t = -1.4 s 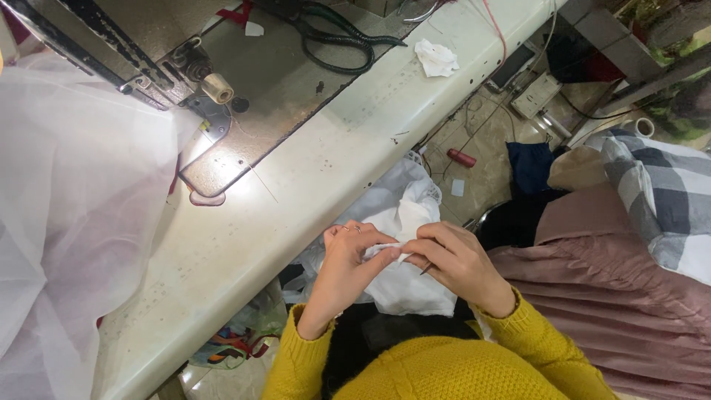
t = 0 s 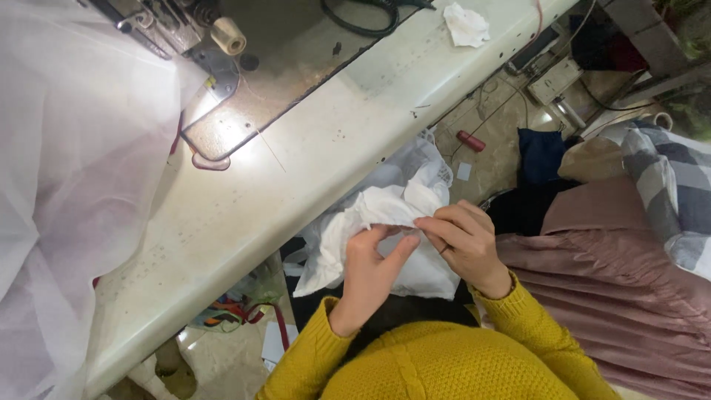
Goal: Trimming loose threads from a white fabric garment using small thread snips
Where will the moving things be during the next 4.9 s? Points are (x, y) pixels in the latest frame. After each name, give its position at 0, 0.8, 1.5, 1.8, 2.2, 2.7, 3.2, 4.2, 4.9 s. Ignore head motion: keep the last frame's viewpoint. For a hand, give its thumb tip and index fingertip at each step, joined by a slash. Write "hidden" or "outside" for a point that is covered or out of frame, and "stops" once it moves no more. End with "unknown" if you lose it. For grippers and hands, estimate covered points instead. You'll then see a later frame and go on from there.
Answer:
small metal thread snips: hidden (457, 234) (419, 232) (420, 232) (438, 234) (442, 227) (442, 216) (430, 218) (432, 226)
left hand: (419, 236)/(411, 230) (400, 223)/(396, 209) (403, 222)/(398, 208) (403, 223)/(399, 210) (408, 225)/(405, 214) (403, 226)/(406, 223) (407, 212)/(413, 207) (397, 209)/(401, 209) (392, 227)/(397, 240)
right hand: (422, 223)/(416, 223) (453, 231)/(452, 200) (412, 239)/(401, 210) (415, 235)/(402, 209) (402, 230)/(405, 215) (412, 218)/(417, 222) (427, 205)/(423, 216) (411, 226)/(417, 209) (406, 221)/(409, 215)

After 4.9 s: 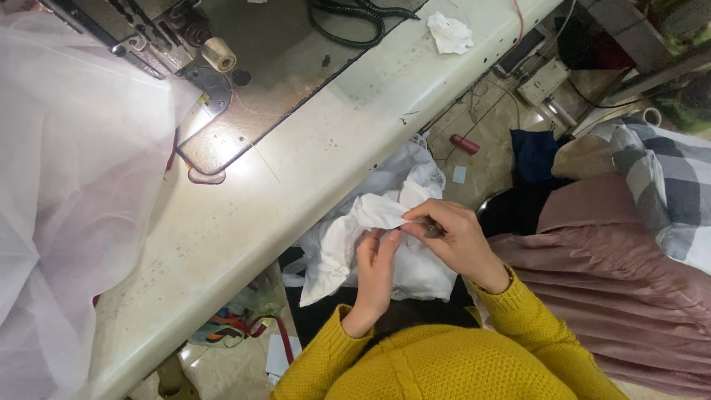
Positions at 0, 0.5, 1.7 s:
small metal thread snips: (428, 228) (431, 228) (439, 213)
left hand: (389, 231)/(394, 244) (400, 226)/(403, 241) (412, 239)/(407, 253)
right hand: (402, 225)/(404, 218) (412, 226)/(409, 224) (421, 205)/(423, 206)

